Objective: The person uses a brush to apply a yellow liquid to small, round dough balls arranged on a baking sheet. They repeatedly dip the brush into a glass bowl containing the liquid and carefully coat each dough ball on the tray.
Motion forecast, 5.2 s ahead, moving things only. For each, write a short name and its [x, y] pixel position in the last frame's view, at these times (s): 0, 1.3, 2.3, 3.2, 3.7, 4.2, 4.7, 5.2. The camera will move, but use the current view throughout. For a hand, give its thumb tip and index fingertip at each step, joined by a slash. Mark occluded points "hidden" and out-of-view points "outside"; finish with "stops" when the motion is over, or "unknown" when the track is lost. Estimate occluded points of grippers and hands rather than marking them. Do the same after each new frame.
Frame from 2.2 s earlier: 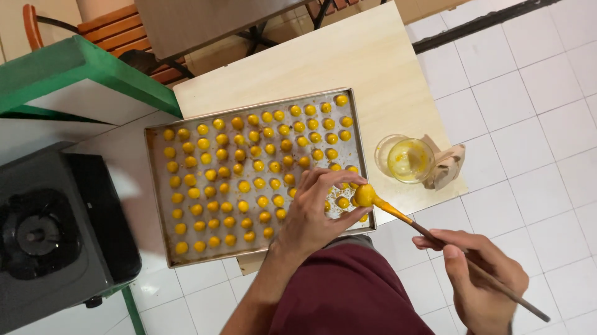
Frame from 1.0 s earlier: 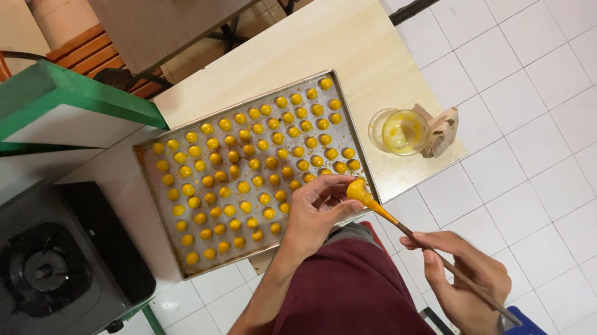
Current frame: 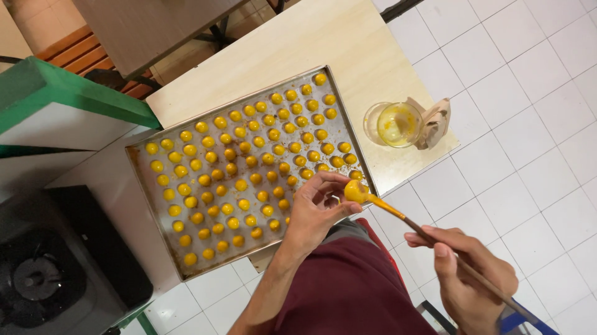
long wooden-handled brush: [451, 258] [420, 265] [424, 273] [444, 273] [436, 267] [445, 264] [451, 281] [451, 289]
yellow dough ball: [355, 191] [349, 198] [342, 218] [343, 232] [342, 221] [339, 226] [339, 244] [339, 254]
left hand: [363, 207]/[349, 185] [335, 194]/[359, 197] [328, 208]/[358, 225] [349, 244]/[341, 221] [351, 224]/[341, 205] [349, 227]/[339, 213] [347, 240]/[337, 228] [341, 243]/[339, 238]
right hand: [440, 243]/[428, 232] [411, 261]/[401, 246] [420, 264]/[412, 252] [438, 265]/[426, 252] [431, 254]/[420, 242] [439, 250]/[427, 239] [438, 265]/[428, 257] [434, 273]/[421, 268]

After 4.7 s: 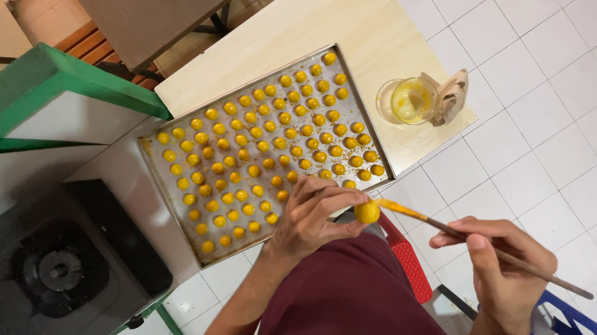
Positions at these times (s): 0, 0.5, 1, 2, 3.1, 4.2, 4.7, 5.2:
long wooden-handled brush: [483, 248] [483, 255] [486, 245] [449, 131] [434, 113] [438, 117] [442, 119] [443, 124]
yellow dough ball: [367, 211] [366, 222] [365, 216] [349, 121] [352, 114] stops
left hand: [371, 211]/[361, 197] [365, 215]/[365, 207] [366, 212]/[359, 203] [357, 123]/[344, 105] [369, 109]/[354, 102] [374, 134]/[371, 140] [369, 145]/[369, 142] [310, 131]/[302, 125]
right hand: [469, 232]/[456, 225] [464, 241]/[449, 236] [471, 229]/[454, 225] [445, 128]/[438, 121] [433, 117]/[425, 108] [437, 118]/[430, 113] [442, 121]/[433, 113] [443, 123]/[434, 115]

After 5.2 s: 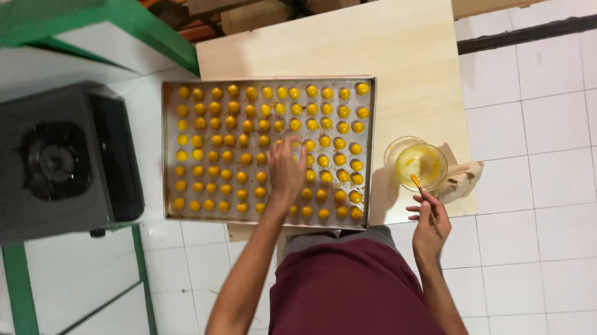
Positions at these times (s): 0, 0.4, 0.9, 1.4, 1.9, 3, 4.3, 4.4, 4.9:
long wooden-handled brush: [426, 205] [417, 215] [389, 181] [380, 189] [383, 196] [352, 176] [400, 200] [406, 202] [412, 208]
yellow dough ball: [312, 91] [312, 91] [312, 91] [314, 93] [314, 95] [319, 126] [308, 95] stops
left hand: [304, 150]/[299, 141] [313, 101]/[302, 86] [315, 99]/[304, 85] [317, 101]/[308, 85] [316, 101]/[309, 86] [316, 131]/[320, 109] [316, 101]/[303, 81] [316, 101]/[302, 75] [313, 102]/[303, 85]
right hand: [427, 203]/[423, 191] [418, 213]/[416, 201] [391, 179]/[390, 167] [381, 188]/[380, 175] [385, 194]/[384, 181] [350, 177]/[349, 162] [399, 195]/[397, 184] [405, 198]/[403, 187] [410, 204]/[410, 193]

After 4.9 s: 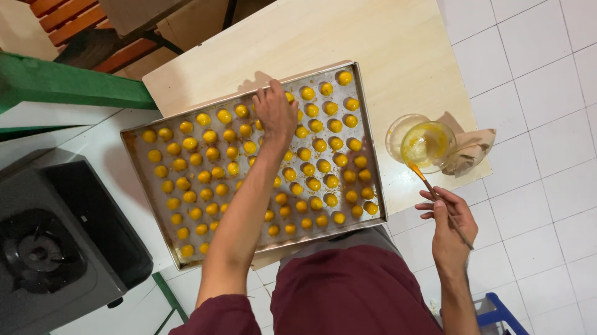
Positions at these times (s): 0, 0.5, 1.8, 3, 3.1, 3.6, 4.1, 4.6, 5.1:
long wooden-handled brush: [441, 206] [436, 178] [420, 213] [403, 236] [406, 235] [406, 235] [372, 241] [312, 260] [311, 248]
left hand: [295, 105]/[279, 91] [277, 183]/[281, 184] [279, 230]/[277, 229] [302, 241]/[297, 237] [303, 240]/[301, 239] [299, 249]/[304, 252] [263, 262]/[260, 256] [201, 269]/[209, 269] [214, 249]/[209, 242]
right hand: [438, 202]/[435, 190] [436, 178]/[435, 169] [419, 212]/[418, 196] [403, 235]/[394, 220] [406, 236]/[397, 220] [407, 234]/[395, 219] [373, 240]/[363, 225] [315, 262]/[310, 246] [311, 247]/[306, 232]

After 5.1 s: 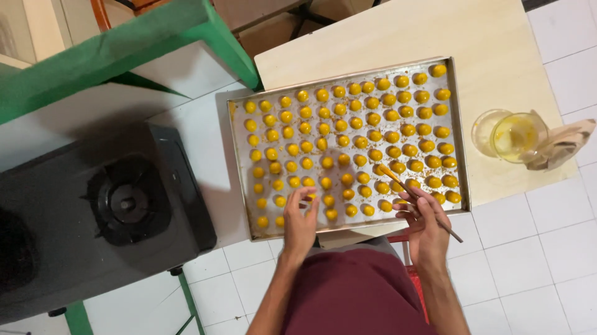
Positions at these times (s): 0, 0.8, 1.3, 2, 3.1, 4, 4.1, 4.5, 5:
long wooden-handled brush: [420, 203] [432, 135] [418, 114] [412, 111] [448, 130] [409, 199] [402, 207] [386, 229] [367, 236]
left hand: [319, 198]/[315, 191] [362, 136]/[361, 132] [370, 109]/[370, 104] [368, 107]/[369, 99] [356, 139]/[355, 135] [321, 204]/[326, 205] [317, 209]/[321, 214] [313, 219]/[312, 226] [302, 225]/[305, 224]
right hand: [422, 201]/[414, 189] [430, 132]/[422, 125] [417, 111]/[411, 107] [410, 105]/[404, 103] [446, 128]/[439, 121] [409, 192]/[400, 185] [402, 201]/[393, 193] [386, 224]/[379, 215] [365, 230]/[358, 221]

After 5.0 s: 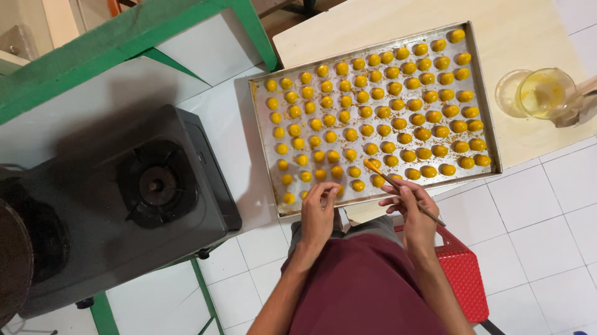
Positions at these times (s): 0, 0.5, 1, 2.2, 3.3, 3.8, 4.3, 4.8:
long wooden-handled brush: [405, 194] [408, 200] [455, 198] [594, 103] [579, 104] [579, 104] [594, 102] [584, 126]
left hand: [337, 189]/[340, 188] [337, 192]/[334, 196] [360, 185]/[360, 192] [466, 148]/[468, 141] [474, 141]/[477, 136] [473, 142]/[478, 137] [473, 142]/[474, 139] [458, 145]/[457, 138]
right hand: [403, 187]/[394, 180] [408, 194]/[398, 187] [456, 193]/[448, 184] [588, 103]/[583, 97] [579, 104]/[572, 99] [574, 103]/[568, 98] [593, 102]/[590, 95] [586, 124]/[581, 118]

